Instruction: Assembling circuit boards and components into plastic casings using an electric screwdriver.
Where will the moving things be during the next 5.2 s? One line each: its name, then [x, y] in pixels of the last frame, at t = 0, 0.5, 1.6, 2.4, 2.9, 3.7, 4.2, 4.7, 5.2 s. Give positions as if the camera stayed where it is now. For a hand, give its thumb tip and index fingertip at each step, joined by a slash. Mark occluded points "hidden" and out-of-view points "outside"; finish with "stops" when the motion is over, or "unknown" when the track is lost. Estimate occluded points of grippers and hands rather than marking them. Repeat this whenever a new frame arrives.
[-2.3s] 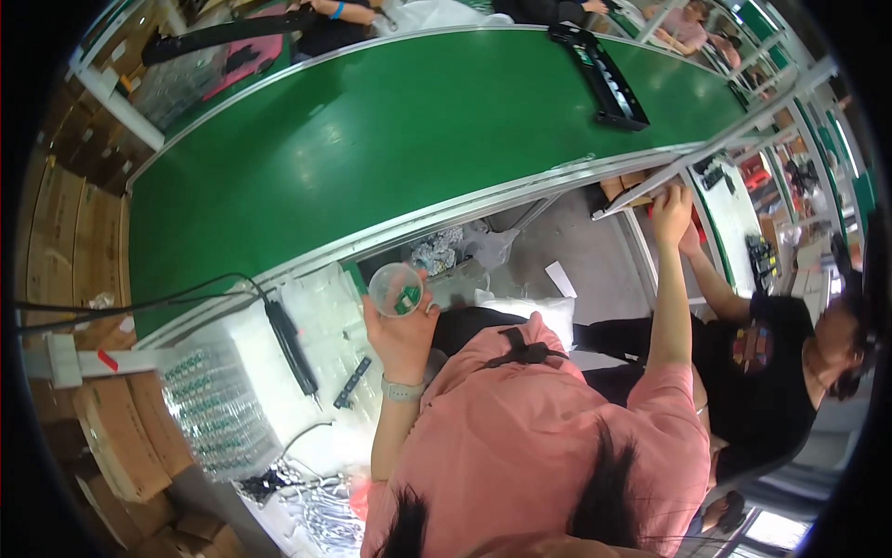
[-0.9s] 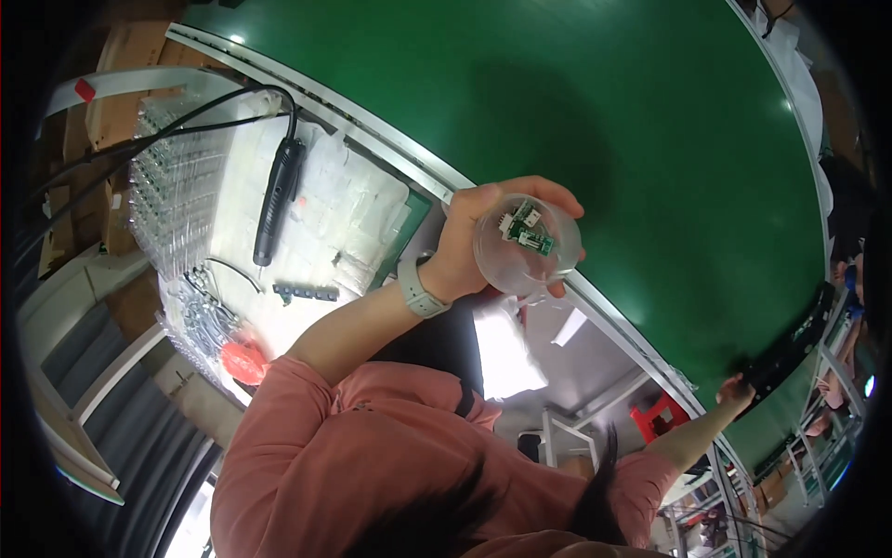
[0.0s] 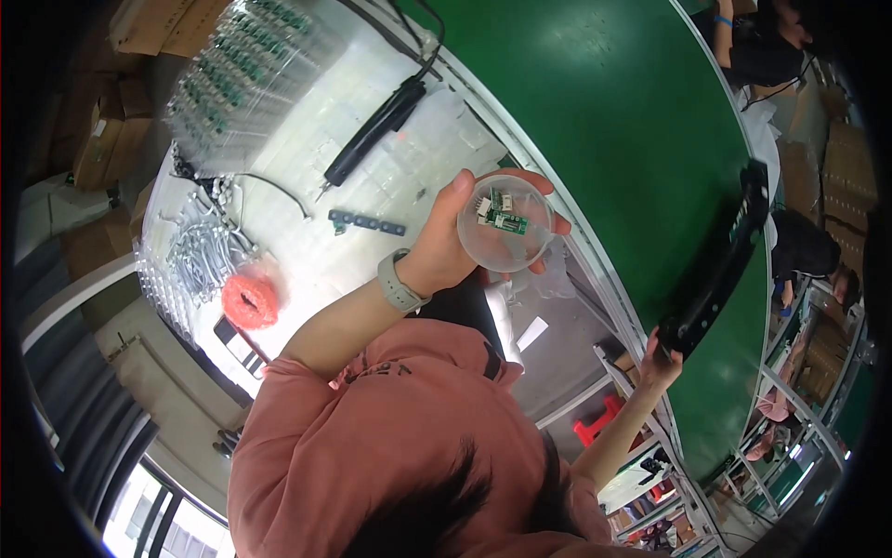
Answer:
clear plastic cup: [505, 223] [385, 294] [290, 282] [270, 313] [277, 294] [317, 283] [325, 252] hidden hidden
long black plastic casing: [721, 265] [692, 141] [716, 185] stops
narrow green circuit board: [510, 223] [391, 287] hidden [272, 314] [309, 282] [393, 218] hidden hidden hidden
left hand: [458, 161]/[548, 189] [301, 269]/[433, 222] [275, 283]/[291, 254] [240, 325]/[261, 286] [262, 302]/[277, 267] [286, 281]/[314, 267] [297, 238]/[330, 216] [283, 265]/[299, 249] [331, 277]/[344, 268]
right hand: [672, 352]/[677, 328] [654, 216]/[645, 202] [298, 289]/[300, 278] [279, 214]/[271, 208] [295, 287]/[283, 276] [402, 212]/[398, 220] [332, 292]/[331, 267] unknown

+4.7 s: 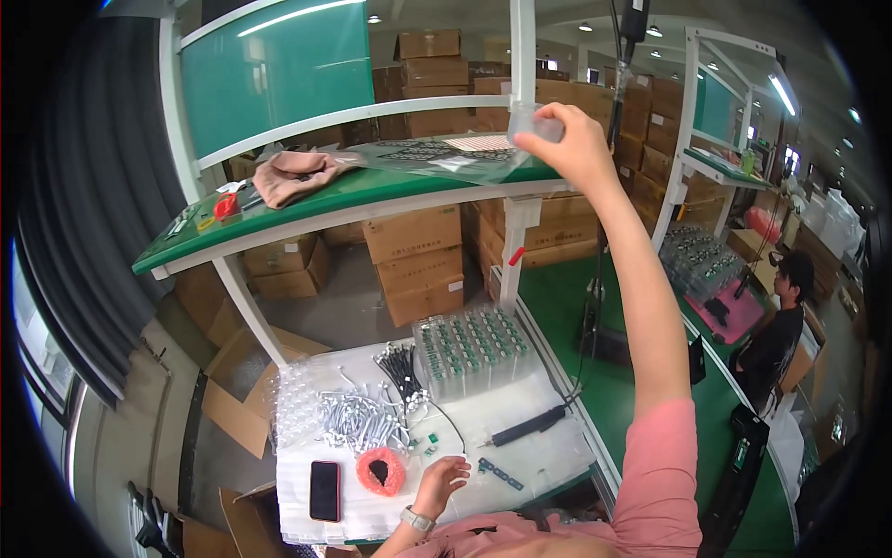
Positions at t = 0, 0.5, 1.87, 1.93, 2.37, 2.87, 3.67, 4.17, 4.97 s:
clear plastic cup: [534, 126] [505, 138] hidden hidden hidden hidden hidden hidden hidden
long black plastic casing: [736, 477] [736, 477] [736, 477] [736, 477] [736, 477] [766, 498] [760, 469] [617, 425] [545, 493]
dark button strip: [500, 473] [500, 473] [500, 473] [500, 473] [500, 473] [500, 473] [502, 467] [465, 399] [533, 431]
left hand: [451, 462]/[463, 461] [468, 489]/[476, 490] [469, 525]/[468, 518] [470, 524]/[468, 519] [462, 524]/[464, 519] [476, 523]/[481, 515] [488, 471]/[489, 462] [452, 408]/[445, 406] [529, 430]/[535, 414]
right hand: [521, 145]/[540, 126] [555, 189]/[562, 170] outside outside outside [764, 512]/[773, 510] [753, 496]/[754, 492] [652, 439]/[658, 437] [534, 434]/[526, 414]

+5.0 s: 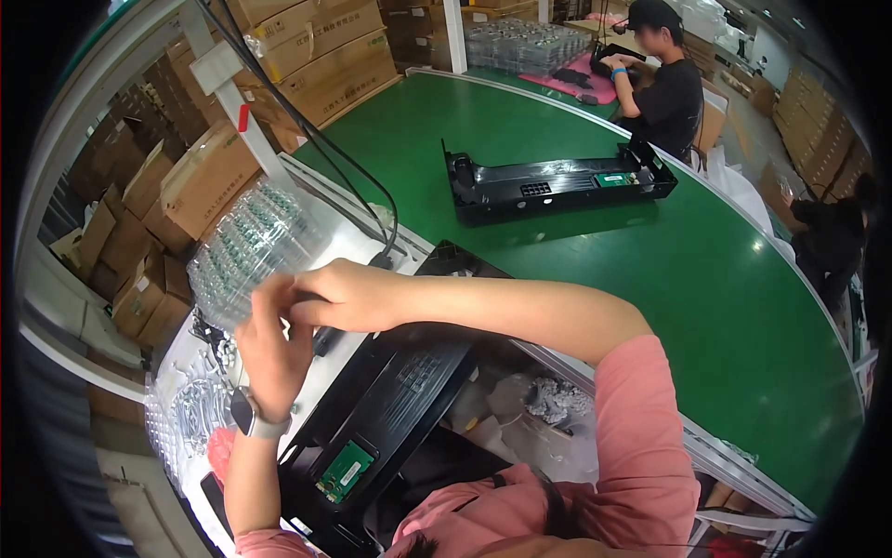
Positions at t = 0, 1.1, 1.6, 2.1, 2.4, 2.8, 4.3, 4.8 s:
long black plastic casing: [390, 398] [414, 398] [398, 397] [399, 383] [391, 402] [381, 411] [362, 398] [362, 398]
long black plastic casing: [557, 186] [557, 186] [557, 186] [557, 186] [586, 209] [517, 194] [383, 304] [383, 304]
black electric screwdriver: [341, 318] [341, 318] [341, 318] [341, 318] [341, 318] [341, 318] [294, 361] [284, 385]
dark button strip: [295, 304] [532, 143] hidden hidden hidden hidden hidden hidden
left hand: [303, 306]/[282, 275] [299, 466]/[286, 455] [295, 470]/[284, 464] [291, 463]/[283, 452] [283, 465]/[279, 456] [282, 467]/[277, 458] [224, 442]/[253, 426] [288, 483]/[263, 443]
right hand: [289, 309]/[273, 282] [521, 133]/[516, 133] [543, 114]/[539, 94] [606, 159]/[602, 151] [609, 237]/[597, 213] [530, 208]/[519, 191] [283, 402]/[257, 393] [266, 415]/[266, 369]

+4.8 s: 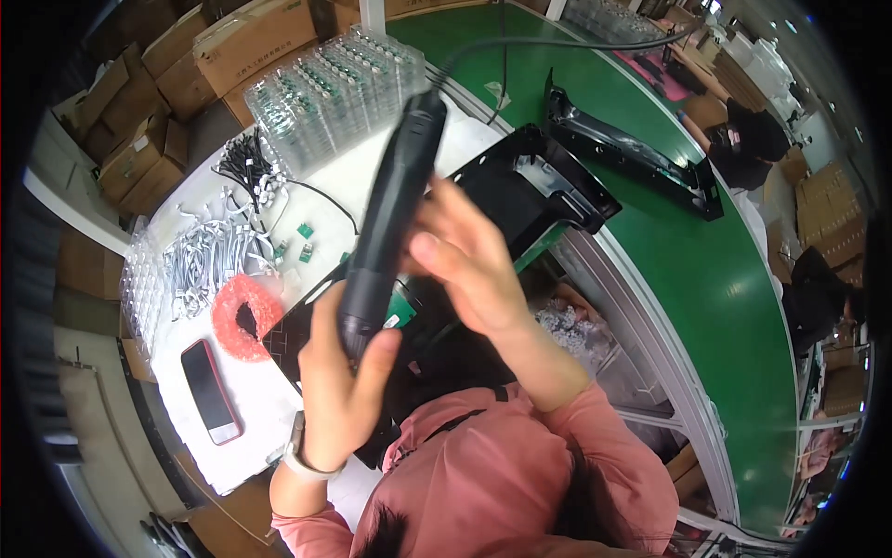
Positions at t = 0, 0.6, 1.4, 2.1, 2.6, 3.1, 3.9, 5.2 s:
black electric screwdriver: [390, 216] [468, 231] [473, 207] [413, 265] [385, 257] [440, 221] [484, 219] [322, 264]
small green circuit board: [307, 252] [307, 252] [307, 252] [307, 252] [307, 252] [307, 252] [302, 245] [349, 316]
left hand: [400, 333]/[350, 282] [246, 343]/[245, 336] [249, 317]/[249, 313] [359, 359]/[354, 353] [357, 353]/[348, 347] [259, 271]/[278, 265] [310, 254]/[301, 257] [340, 303]/[340, 301]
right hand: [421, 226]/[409, 179] [479, 286]/[416, 213] [480, 247]/[431, 167] [495, 208]/[434, 152] [444, 210]/[382, 174] [492, 134]/[441, 122] [522, 175]/[487, 151] [329, 286]/[300, 227]

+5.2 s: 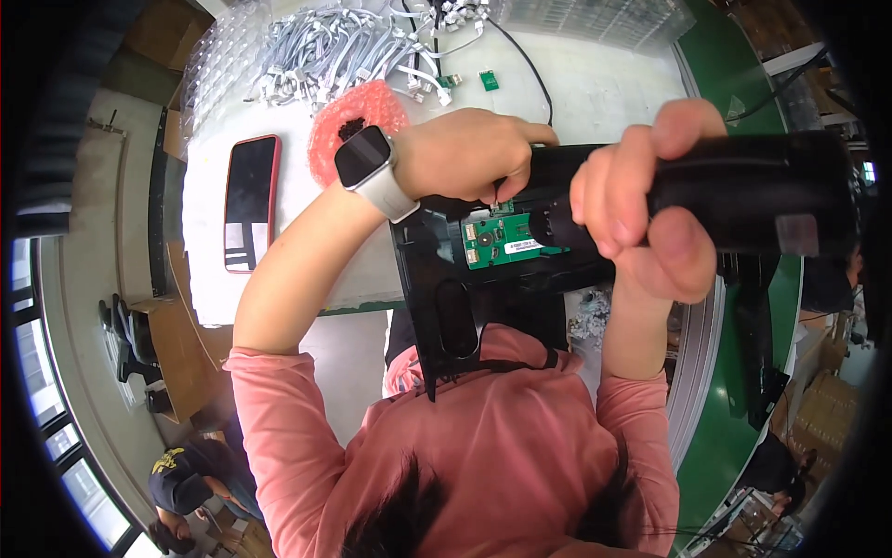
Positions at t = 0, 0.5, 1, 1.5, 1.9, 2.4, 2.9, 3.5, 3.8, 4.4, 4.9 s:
black electric screwdriver: [683, 195] [629, 168] [601, 136] [607, 139] [598, 134] [617, 73] [623, 87] stops
short white ribbon cable: hidden hidden hidden hidden hidden [442, 91] [475, 92] [543, 156] [469, 224] [420, 203] [476, 187]
left hand: [494, 185]/[499, 183] [495, 187]/[490, 180] [509, 188]/[534, 170] [495, 197]/[535, 172] [487, 199]/[518, 181] [424, 87]/[435, 79] [446, 90]/[456, 78] [506, 168]/[545, 143] [437, 237]/[438, 235] [468, 245]/[467, 240] [489, 250]/[503, 235]
right hand: [683, 235]/[659, 112] [576, 186]/[572, 96] [512, 193]/[525, 121] [502, 206]/[505, 129] [529, 234]/[507, 153] [605, 83]/[608, 56] [513, 98]/[506, 108] [531, 163]/[555, 167] [537, 225]/[553, 228] [530, 207]/[554, 200] [463, 206]/[465, 188]

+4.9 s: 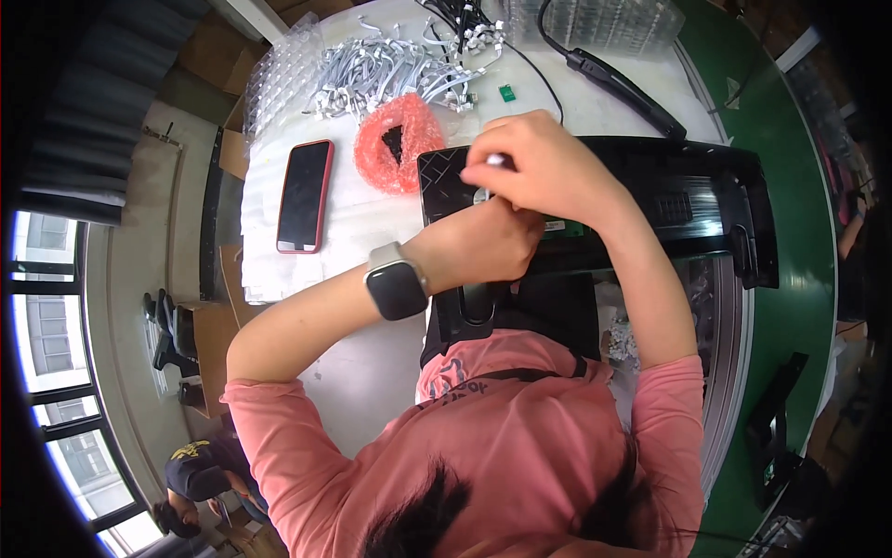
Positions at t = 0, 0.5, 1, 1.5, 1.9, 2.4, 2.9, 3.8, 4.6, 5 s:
long black plastic casing: [599, 202] [597, 198] [595, 204] [604, 202] [603, 201] [607, 200] [601, 201] [623, 204] [758, 226] [807, 291]
long black plastic casing: [775, 425] [775, 425] [775, 425] [775, 425] [775, 425] [775, 425] [775, 425] [751, 518] [711, 525] [724, 523]
short white ribbon cable: [491, 174] [518, 201] [508, 202] [504, 198] [496, 193] stops
left hand: [507, 234]/[519, 221] [508, 163]/[495, 152] [505, 157]/[488, 155] [498, 159]/[492, 147] [491, 162]/[491, 149] [484, 156]/[484, 146] [487, 156]/[484, 149] [371, 199]/[377, 197] [691, 196]/[690, 201] [790, 254]/[775, 260]
right hand: [476, 186]/[479, 174] [558, 196]/[558, 190] [529, 193]/[522, 182] [528, 191]/[518, 179] [569, 245]/[574, 237] [588, 354]/[604, 361] [570, 264]/[565, 257] [784, 463]/[783, 494] [694, 546]/[694, 544] [717, 551]/[727, 549]

